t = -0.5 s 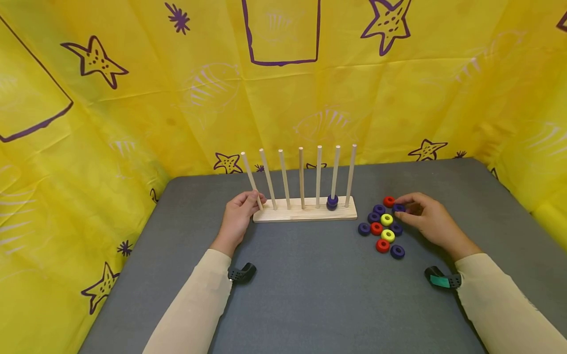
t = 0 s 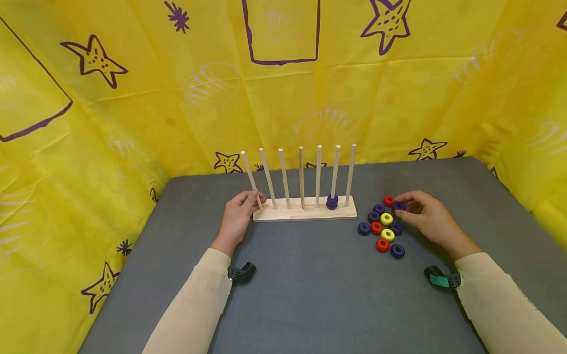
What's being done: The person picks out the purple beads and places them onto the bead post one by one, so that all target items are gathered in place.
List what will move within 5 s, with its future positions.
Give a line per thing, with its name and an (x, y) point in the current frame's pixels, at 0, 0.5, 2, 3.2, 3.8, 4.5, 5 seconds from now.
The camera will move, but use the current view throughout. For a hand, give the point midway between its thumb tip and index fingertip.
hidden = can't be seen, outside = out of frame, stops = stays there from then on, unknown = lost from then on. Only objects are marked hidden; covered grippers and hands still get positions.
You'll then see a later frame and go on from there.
purple bead: (400, 206) (398, 203) (389, 198) (380, 199) (375, 193) (363, 175) (351, 166)
right hand: (395, 208) (394, 205) (384, 200) (374, 203) (371, 197) (358, 178) (347, 169)

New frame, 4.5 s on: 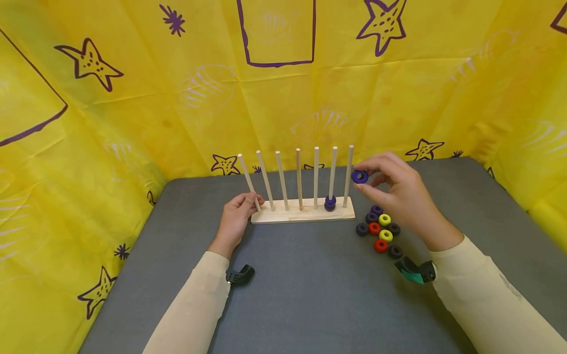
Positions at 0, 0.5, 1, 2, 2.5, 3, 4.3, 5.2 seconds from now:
purple bead: (360, 176) (348, 167) (343, 156) (336, 147) (335, 147) (336, 147) (330, 195) (330, 195)
right hand: (355, 180) (344, 170) (338, 158) (330, 148) (330, 147) (329, 148) (328, 158) (335, 146)

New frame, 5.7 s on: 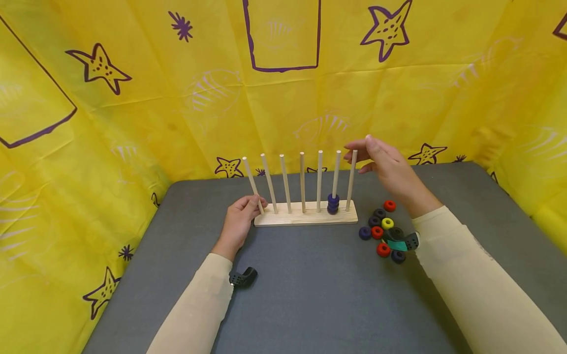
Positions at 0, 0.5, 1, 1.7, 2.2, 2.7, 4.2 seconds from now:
right hand: (352, 143) (359, 147) (374, 158) (387, 174) (394, 185) (403, 188) (376, 212)

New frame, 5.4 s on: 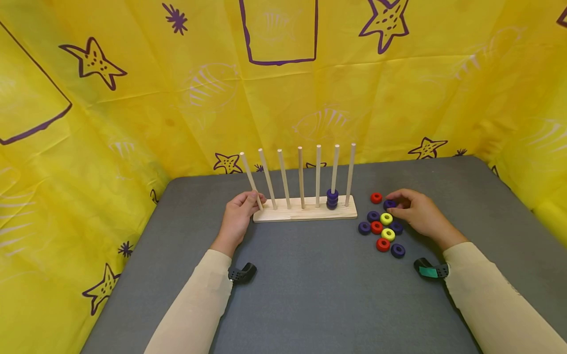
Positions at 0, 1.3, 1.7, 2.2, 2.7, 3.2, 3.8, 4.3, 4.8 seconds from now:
purple bead: (390, 205) (390, 197) (391, 196) (388, 195) (387, 194) (387, 194) (388, 188) (386, 182) (376, 175)
right hand: (386, 205) (384, 199) (385, 197) (382, 197) (382, 197) (379, 197) (381, 189) (379, 184) (369, 178)

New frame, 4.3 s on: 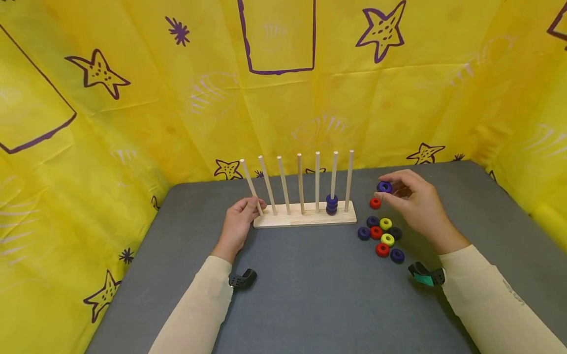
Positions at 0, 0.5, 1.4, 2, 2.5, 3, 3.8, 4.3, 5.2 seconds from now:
purple bead: (384, 187) (374, 180) (355, 160) (345, 151) (339, 149) (336, 151) (335, 156) (332, 193) (332, 193)
right hand: (378, 189) (367, 183) (349, 163) (337, 152) (330, 150) (328, 153) (328, 158) (327, 160) (335, 157)

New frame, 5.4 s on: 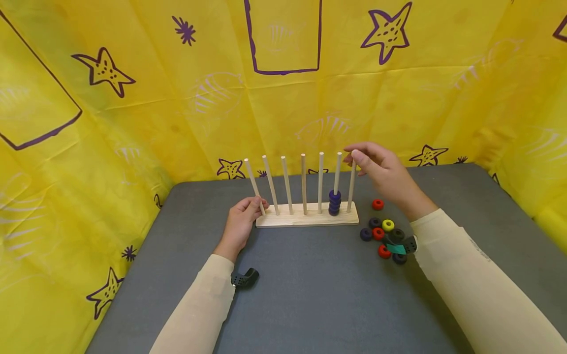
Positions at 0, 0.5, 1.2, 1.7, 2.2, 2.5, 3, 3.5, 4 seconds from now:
right hand: (347, 152) (362, 148) (380, 163) (386, 178) (383, 195) (377, 206) (373, 217) stops

